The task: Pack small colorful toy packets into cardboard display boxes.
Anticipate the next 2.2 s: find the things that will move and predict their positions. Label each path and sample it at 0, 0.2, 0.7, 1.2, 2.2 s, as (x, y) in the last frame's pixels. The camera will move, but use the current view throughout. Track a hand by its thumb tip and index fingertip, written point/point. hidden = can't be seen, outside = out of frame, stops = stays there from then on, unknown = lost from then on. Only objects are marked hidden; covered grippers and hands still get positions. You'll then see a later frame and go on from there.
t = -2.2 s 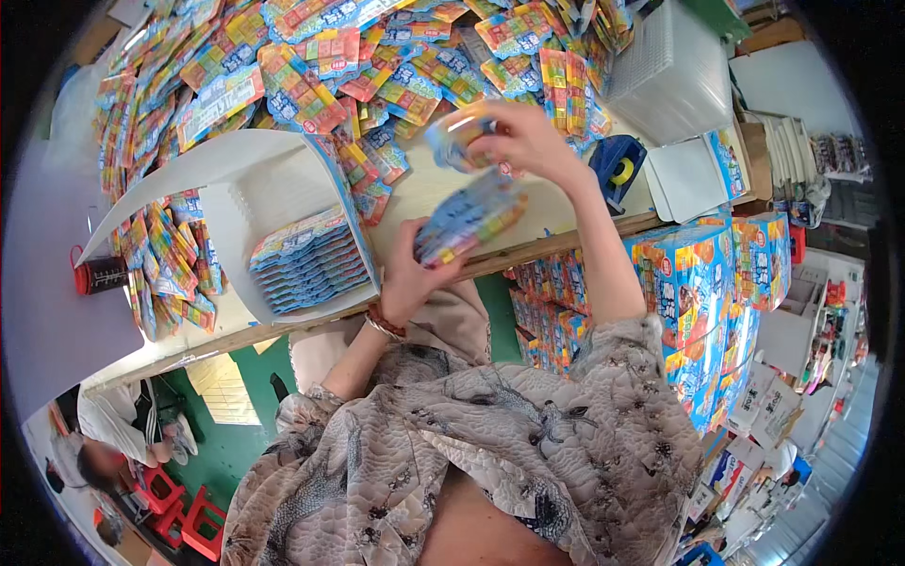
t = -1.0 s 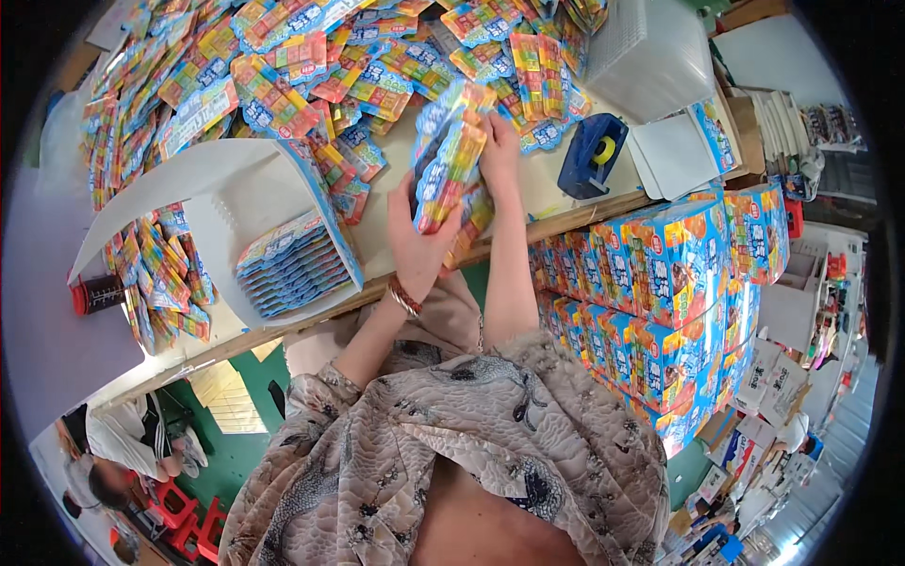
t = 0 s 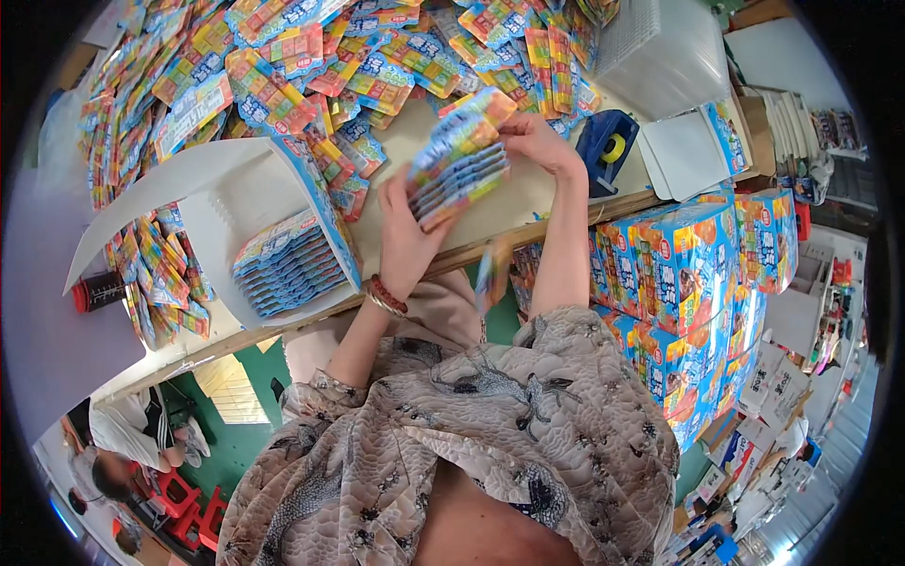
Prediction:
stack of colorful packets: (458, 167) (463, 159) (479, 178) (472, 186) (466, 210)
left hand: (455, 220)/(413, 161) (463, 205)/(392, 143) (476, 210)/(443, 151) (463, 216)/(402, 145) (450, 239)/(436, 192)
right hand: (492, 139)/(482, 135) (496, 144)/(485, 138) (498, 108)/(498, 87) (544, 142)/(500, 127) (462, 306)/(458, 301)

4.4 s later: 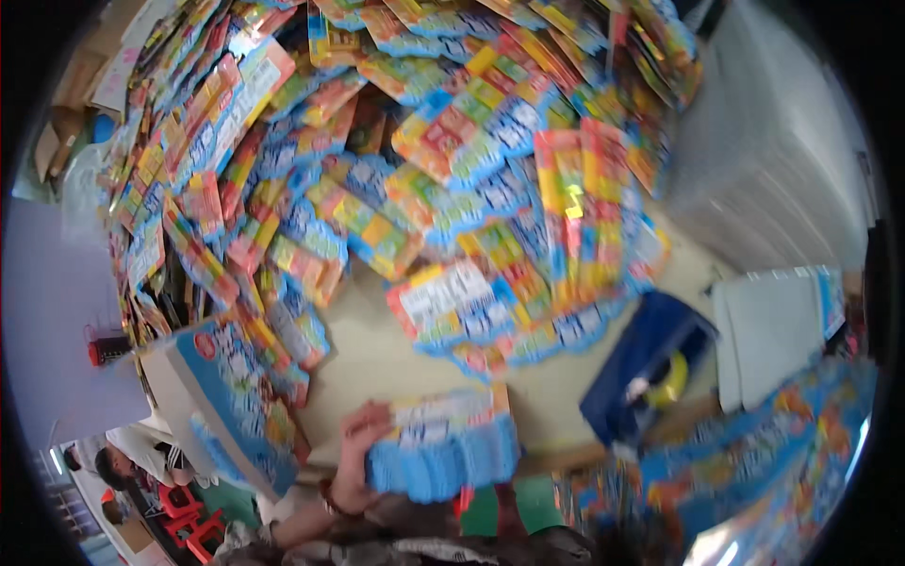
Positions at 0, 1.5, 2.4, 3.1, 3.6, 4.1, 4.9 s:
stack of colorful packets: (443, 446) (430, 406) (434, 407) (434, 413) (450, 407) (457, 431) (465, 385)
colorful packet: (580, 205) (580, 205) (580, 205) (580, 205) (580, 205) (580, 205) (617, 154)
left hand: (411, 479)/(388, 429) (433, 448)/(383, 361) (426, 448)/(361, 357) (425, 448)/(363, 360) (429, 443)/(386, 379) (432, 459)/(395, 404) (451, 409)/(411, 357)
right hand: (525, 441)/(529, 431) (449, 442)/(469, 430) (482, 437)/(531, 393) (467, 445)/(529, 395) (480, 494)/(472, 490) (408, 421)/(408, 401) (605, 172)/(650, 162)

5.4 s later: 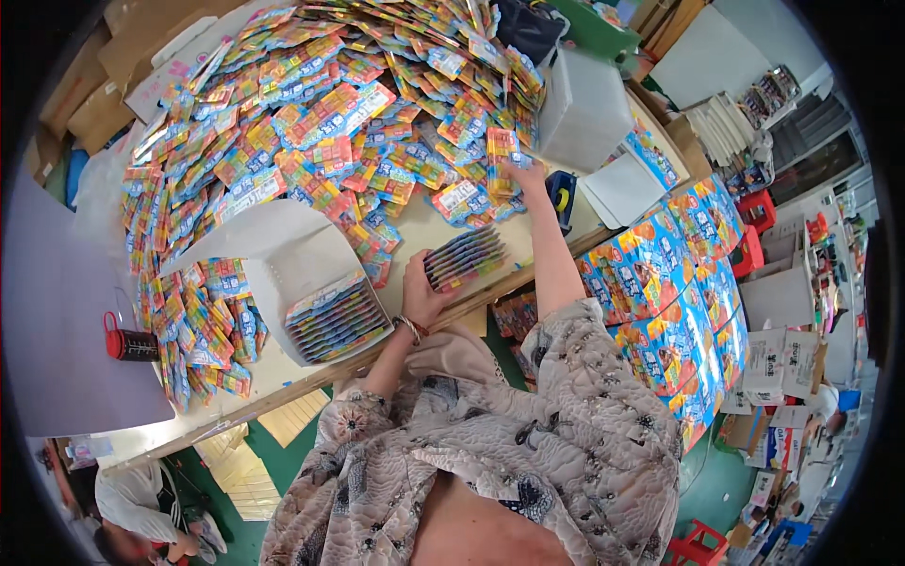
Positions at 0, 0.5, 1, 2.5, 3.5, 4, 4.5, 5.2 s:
stack of colorful packets: (464, 259) (452, 280) (450, 281) (451, 271) (293, 280) (293, 271) stops
colorful packet: (505, 150) (477, 163) (441, 249) hidden hidden hidden hidden hidden
left hand: (445, 286)/(414, 260) (451, 306)/(418, 273) (454, 306)/(402, 259) (454, 306)/(395, 253) (298, 313)/(264, 260) (300, 301)/(267, 250) (298, 295)/(278, 233) (296, 305)/(275, 241)
right hand: (481, 160)/(494, 157) (470, 183)/(485, 173) (453, 239)/(448, 229) (489, 221)/(456, 218) (327, 275)/(306, 236) (320, 285)/(275, 248) (328, 270)/(287, 236) (310, 253)/(298, 248)

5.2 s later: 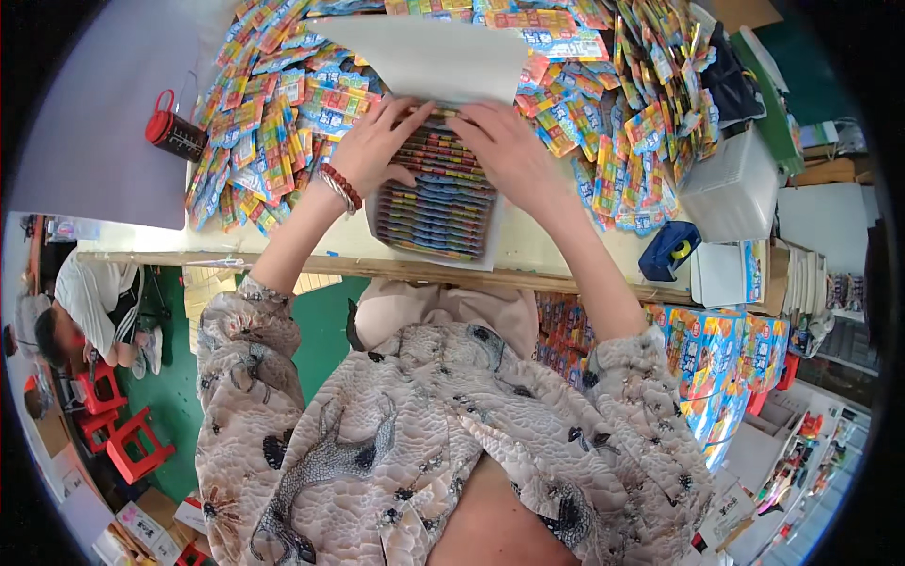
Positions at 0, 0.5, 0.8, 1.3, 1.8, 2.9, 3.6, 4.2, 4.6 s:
left hand: (407, 177)/(435, 103) (424, 173)/(423, 104) (434, 163)/(427, 106) (388, 222)/(367, 184) (378, 219)/(364, 176) (414, 219)/(412, 180) (410, 128)/(409, 131) (413, 127)/(422, 125) (407, 126)/(416, 125)
right hand: (472, 140)/(464, 127) (478, 161)/(472, 158) (478, 124)/(476, 127) (412, 116)/(393, 106) (416, 114)/(417, 110) (492, 135)/(487, 124) (477, 125)/(476, 128) stops

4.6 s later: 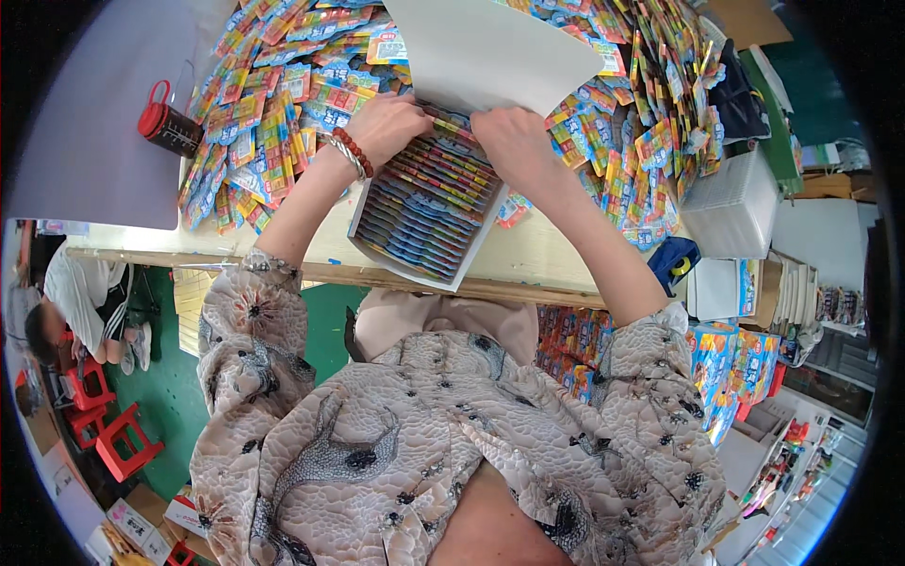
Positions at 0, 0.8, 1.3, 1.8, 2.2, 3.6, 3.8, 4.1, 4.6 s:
blue cardboard display box: (430, 198) (424, 201) (429, 194) (420, 189) (422, 188) (430, 189) (406, 180) (418, 193) (431, 195)
left hand: (413, 130)/(422, 130) (413, 129)/(425, 124) (405, 139)/(403, 105) (457, 250)/(447, 206) (442, 269)/(447, 244) (371, 149)/(364, 112) (374, 144)/(384, 132) (367, 146)/(372, 124) (358, 246)/(370, 178)
right hand: (489, 135)/(488, 133) (474, 144)/(472, 146) (514, 203)/(497, 191) (491, 196)/(491, 192) (480, 202)/(490, 186) (503, 141)/(500, 125) (505, 148)/(482, 127) (523, 179)/(482, 158) (448, 283)/(495, 216)

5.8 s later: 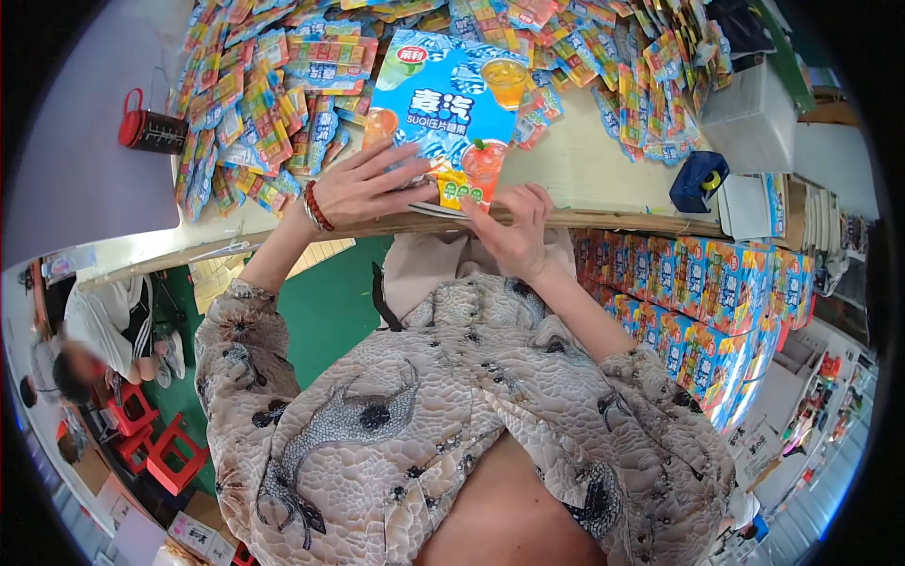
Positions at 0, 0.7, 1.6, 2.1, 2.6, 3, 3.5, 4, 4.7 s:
blue cardboard display box: (445, 125) (462, 128) (456, 127) (457, 128) (468, 132) (467, 130) (462, 131) (472, 136) (776, 382)
left hand: (394, 199)/(429, 184) (447, 222)/(478, 214) (443, 214)/(462, 209) (443, 213)/(465, 208) (459, 225)/(474, 216) (462, 222)/(488, 205) (457, 212)/(474, 200) (396, 187)/(379, 146) unknown
right hand: (476, 219)/(468, 200) (511, 229)/(504, 217) (702, 190)/(695, 196) (671, 203)/(669, 209) (492, 220)/(483, 233) (481, 229)/(471, 233) (511, 237)/(504, 234) (533, 156)/(505, 146) (778, 410)/(778, 399)

